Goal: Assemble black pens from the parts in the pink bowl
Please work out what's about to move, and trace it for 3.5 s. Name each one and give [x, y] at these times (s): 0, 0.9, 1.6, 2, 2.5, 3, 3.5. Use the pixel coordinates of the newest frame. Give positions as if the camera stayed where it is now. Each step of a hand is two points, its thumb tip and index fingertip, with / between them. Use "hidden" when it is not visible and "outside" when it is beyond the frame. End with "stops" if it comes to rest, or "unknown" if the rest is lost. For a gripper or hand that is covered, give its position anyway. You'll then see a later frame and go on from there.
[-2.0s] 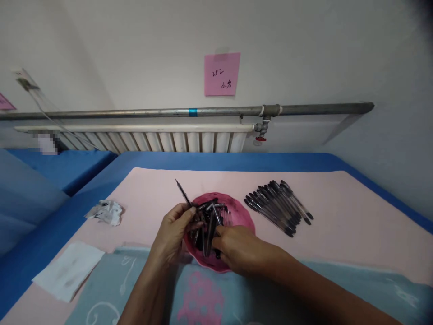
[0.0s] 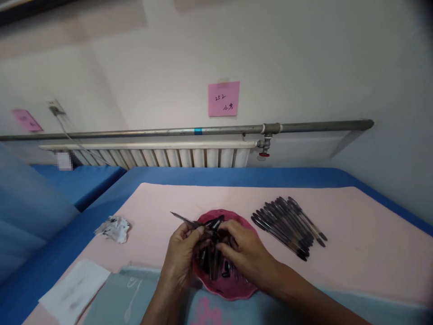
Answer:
black pen with clear barrel: [195, 226] [195, 226] [195, 225] [180, 219] [176, 219] [180, 222] [181, 221]
left hand: [208, 226]/[203, 225] [208, 226]/[205, 225] [206, 227]/[203, 228] [188, 223]/[189, 218] [185, 218]/[186, 220] [190, 221]/[190, 222] [192, 221]/[190, 223]
right hand: [220, 243]/[216, 238] [220, 238]/[217, 245] [217, 237]/[215, 243] [234, 221]/[229, 223] [245, 216]/[238, 218] [215, 261]/[204, 260] [213, 265]/[210, 267]

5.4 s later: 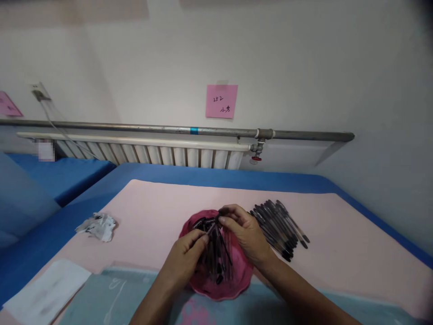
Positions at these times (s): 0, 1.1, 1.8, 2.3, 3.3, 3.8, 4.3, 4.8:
black pen with clear barrel: hidden [201, 235] [202, 236] [200, 233] [180, 223] [180, 224] [182, 224] [186, 225]
black pen grip section: [222, 214] [211, 223] [209, 226] [207, 225] [184, 210] [185, 211] [187, 212] [190, 214]
right hand: [220, 217]/[221, 211] [214, 221]/[211, 217] [211, 223]/[209, 225] [212, 223]/[210, 225] [211, 248]/[206, 249] [216, 238]/[215, 239] [205, 235]/[206, 238] [209, 231]/[207, 233]

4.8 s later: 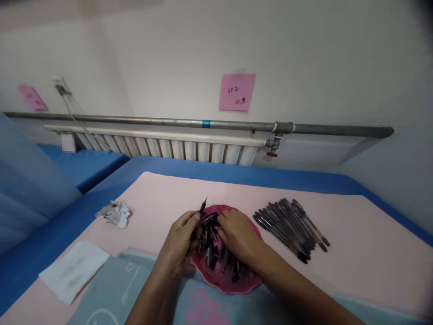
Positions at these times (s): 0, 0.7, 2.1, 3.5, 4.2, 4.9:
black pen with clear barrel: [198, 218] [211, 225] [214, 226] [214, 227] [214, 225] [192, 213]
black pen grip section: [202, 208] [217, 218] [221, 218] [222, 220] [220, 219] [196, 203]
silver pen tip cone: hidden [228, 207] [227, 212] [228, 214] [225, 214] [198, 196]
left hand: [203, 212]/[202, 221] [218, 222]/[220, 227] [221, 222]/[219, 230] [221, 224]/[221, 231] [216, 225]/[221, 222] [196, 210]/[196, 214]
right hand: [221, 226]/[218, 227] [230, 207]/[231, 204] [226, 213]/[221, 212] [226, 214]/[223, 212] [228, 211]/[224, 212] [231, 209]/[229, 213]

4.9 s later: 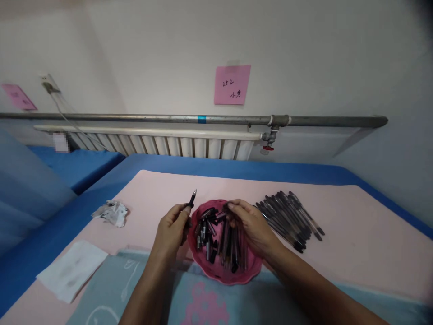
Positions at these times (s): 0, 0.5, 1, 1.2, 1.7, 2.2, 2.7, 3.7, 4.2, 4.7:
black pen with clear barrel: [189, 209] [187, 210] [198, 213] [206, 216] [209, 221] [209, 222] [267, 205] hidden hidden hidden
clear pen barrel: hidden hidden hidden hidden hidden hidden hidden [226, 219] [208, 219] [209, 218]
black pen grip section: [192, 200] [190, 199] [202, 206] [212, 211] [214, 215] [214, 216] hidden hidden hidden hidden
silver pen tip cone: [195, 192] [193, 192] [206, 199] [217, 206] [219, 209] hidden hidden hidden hidden hidden
black and clear pen cap: hidden hidden [223, 202] [231, 194] [229, 197] [218, 211] [257, 195] hidden hidden hidden
left hand: [192, 206]/[193, 210] [191, 207]/[190, 212] [203, 212]/[204, 216] [211, 219]/[213, 221] [213, 221]/[215, 224] [208, 220]/[211, 215] [208, 215]/[209, 212] [214, 223]/[217, 217] [211, 223]/[211, 220] [212, 223]/[211, 220]
right hand: [227, 204]/[226, 207] [208, 234]/[199, 233] [224, 206]/[225, 196] [231, 200]/[234, 186] [229, 200]/[233, 187] [215, 219]/[214, 205] [263, 201]/[261, 203] [226, 223]/[225, 217] [238, 232]/[239, 236] unknown

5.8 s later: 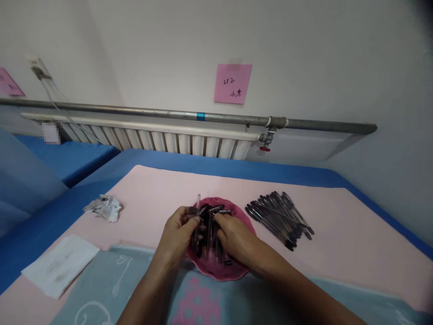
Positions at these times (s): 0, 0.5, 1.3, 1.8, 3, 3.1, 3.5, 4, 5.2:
clear pen barrel: [198, 212] [197, 212] [198, 213] [198, 213] [212, 212] [213, 213] [211, 220] [193, 211] [196, 209]
black ink refill: hidden hidden hidden hidden [249, 187] [249, 187] [225, 204] [189, 195] [181, 200]
left hand: [202, 215]/[199, 213] [202, 214]/[199, 212] [201, 216]/[200, 213] [201, 216]/[200, 213] [211, 217]/[213, 216] [212, 217]/[214, 218] [214, 223]/[214, 225] [194, 204]/[195, 200] [193, 203]/[184, 199]
right hand: [220, 229]/[213, 227] [226, 227]/[223, 231] [210, 230]/[213, 232] [215, 227]/[215, 231] [240, 191]/[240, 190] [239, 191]/[239, 191] [223, 208]/[220, 204] unknown

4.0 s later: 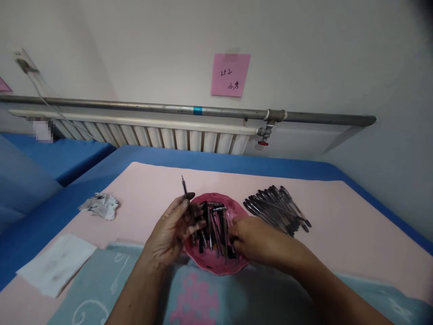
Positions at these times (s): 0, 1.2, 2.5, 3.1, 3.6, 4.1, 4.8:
clear pen barrel: [190, 208] [193, 205] [196, 205] [195, 206] [194, 207] [172, 208] [169, 209]
black ink refill: [186, 191] [178, 196] [181, 200] [180, 199] [182, 197] [170, 191] [169, 193]
left hand: [191, 200]/[192, 196] [190, 199]/[181, 195] [196, 202]/[188, 201] [194, 201]/[187, 202] [196, 202]/[190, 200] [178, 195]/[177, 191] [173, 194]/[176, 193]

